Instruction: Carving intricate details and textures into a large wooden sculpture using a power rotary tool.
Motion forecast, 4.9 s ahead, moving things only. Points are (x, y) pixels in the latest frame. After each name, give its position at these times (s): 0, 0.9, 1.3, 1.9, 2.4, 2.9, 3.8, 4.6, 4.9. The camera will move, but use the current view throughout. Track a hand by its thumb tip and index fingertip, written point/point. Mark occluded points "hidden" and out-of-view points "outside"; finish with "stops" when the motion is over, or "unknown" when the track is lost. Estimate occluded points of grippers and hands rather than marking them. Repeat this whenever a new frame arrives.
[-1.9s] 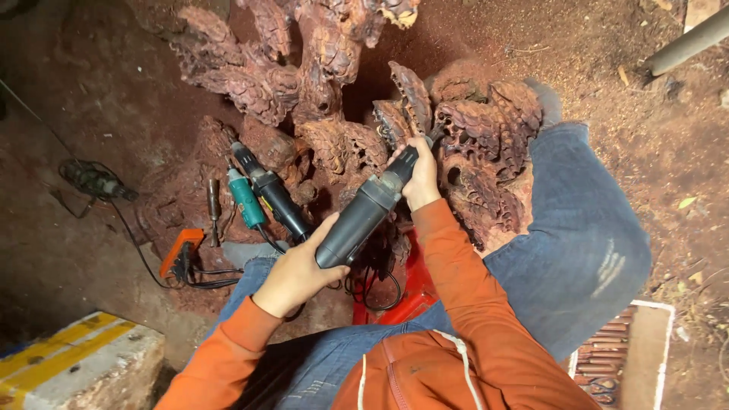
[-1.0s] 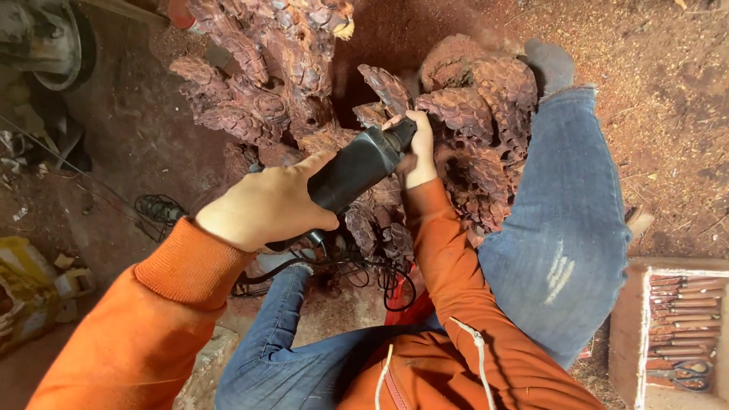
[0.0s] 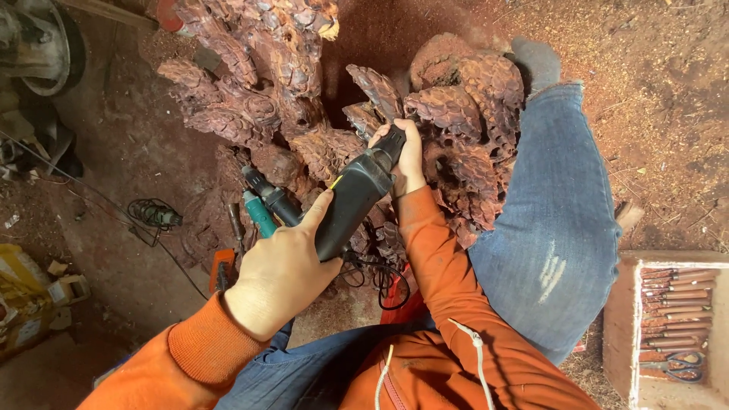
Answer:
large black rotary grinder: (354, 196) (346, 206) (363, 246) (382, 277) (391, 270) (422, 215) (422, 213) (418, 215) (410, 217)
left hand: (333, 261)/(323, 192) (313, 288)/(302, 212) (363, 326)/(336, 272) (378, 354)/(359, 303) (384, 341)/(373, 293) (417, 262)/(407, 239) (412, 258)/(403, 237) stops
right hand: (393, 117)/(392, 123) (385, 123)/(382, 129) (378, 159)/(377, 158) (388, 189)/(391, 189) (394, 182)/(398, 178) (397, 134)/(413, 127) (403, 130)/(415, 125) (396, 135)/(405, 134) (389, 141)/(399, 139)

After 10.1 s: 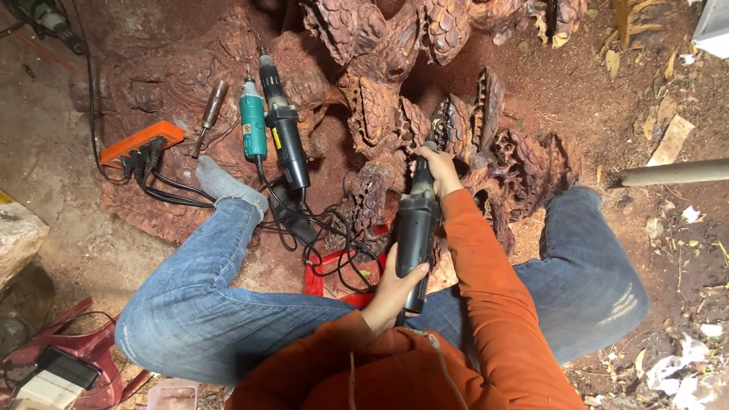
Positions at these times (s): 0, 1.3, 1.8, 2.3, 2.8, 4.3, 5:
large black rotary grinder: (417, 224) (477, 221) (478, 220) (465, 230) (459, 234) (457, 228) (478, 214)
left hand: (428, 262)/(403, 240) (515, 278)/(456, 247) (518, 275)/(458, 248) (490, 293)/(443, 248) (484, 296)/(439, 252) (492, 286)/(438, 241) (526, 278)/(466, 238)
right hand: (419, 150)/(422, 156) (445, 153)/(446, 159) (445, 158)/(446, 159) (440, 164)/(442, 169) (438, 165)/(437, 169) (436, 154)/(435, 163) (447, 148)/(448, 158)

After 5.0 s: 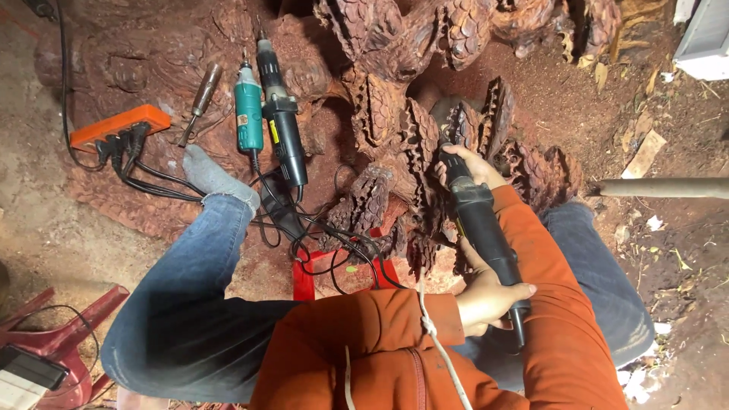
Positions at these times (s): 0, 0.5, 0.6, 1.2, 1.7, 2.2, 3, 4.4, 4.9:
large black rotary grinder: (477, 219) (478, 218) (478, 220) (476, 227) (461, 239) (379, 201) (382, 145) (378, 167) (383, 209)
left hand: (527, 288)/(466, 243) (524, 288)/(460, 244) (526, 289)/(492, 254) (533, 271)/(521, 271) (506, 315)/(442, 262) (389, 286)/(364, 212) (385, 198)/(397, 126) (388, 245)/(383, 161) (416, 267)/(381, 208)
right hand: (447, 148)/(448, 158) (446, 153)/(443, 159) (447, 153)/(444, 159) (436, 174)/(433, 180) (436, 171)/(435, 177) (405, 127)/(400, 133) (412, 120)/(403, 125) (408, 108)/(398, 113) (394, 131)/(391, 139)

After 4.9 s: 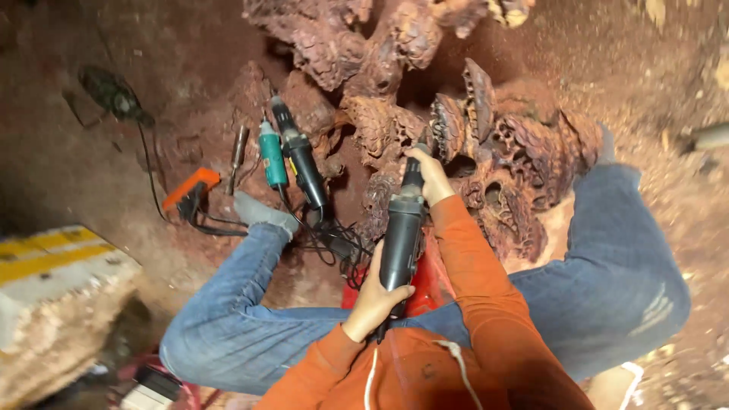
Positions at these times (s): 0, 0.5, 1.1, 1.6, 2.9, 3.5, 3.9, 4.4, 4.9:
large black rotary grinder: (402, 228) (407, 222) (406, 227) (370, 280) (358, 237) (357, 236) (363, 248) (358, 249) (356, 250)
left hand: (424, 281)/(389, 229) (423, 276)/(392, 226) (416, 287)/(388, 233) (357, 343)/(347, 291) (378, 280)/(347, 237) (367, 281)/(353, 235) (362, 314)/(345, 254) stops
right hand: (407, 150)/(409, 158) (415, 146)/(414, 156) (416, 151)/(416, 160) (405, 199)/(402, 199) (386, 180)/(376, 186) (386, 184)/(375, 187) (383, 186)/(376, 189) stops

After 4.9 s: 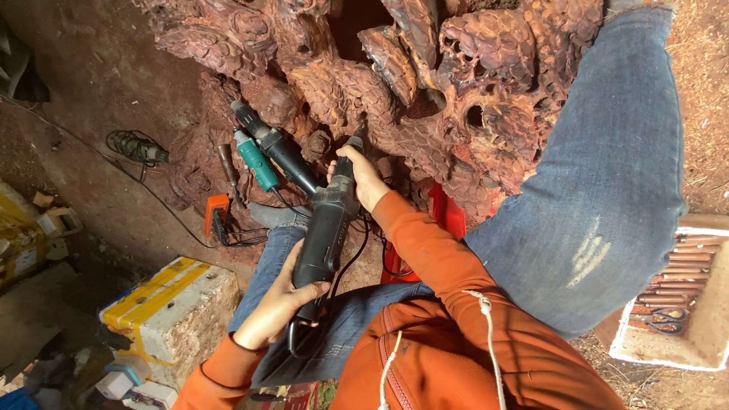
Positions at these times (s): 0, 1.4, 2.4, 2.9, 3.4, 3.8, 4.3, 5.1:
large black rotary grinder: (327, 224) (333, 227) (404, 219) (429, 199) (428, 201) (432, 199) (429, 195) (425, 191)
left hand: (325, 289)/(308, 237) (336, 299)/(315, 248) (403, 291)/(388, 241) (436, 259)/(413, 212) (434, 259)/(413, 214) (432, 255)/(416, 216) (429, 253)/(413, 215) (430, 251)/(408, 213)
right hand: (340, 151)/(339, 157) (340, 154)/(339, 157) (411, 123)/(413, 116) (438, 95)/(451, 92) (436, 101)/(447, 89) (437, 97)/(451, 87) (435, 88)/(452, 86) (430, 86)/(437, 90)

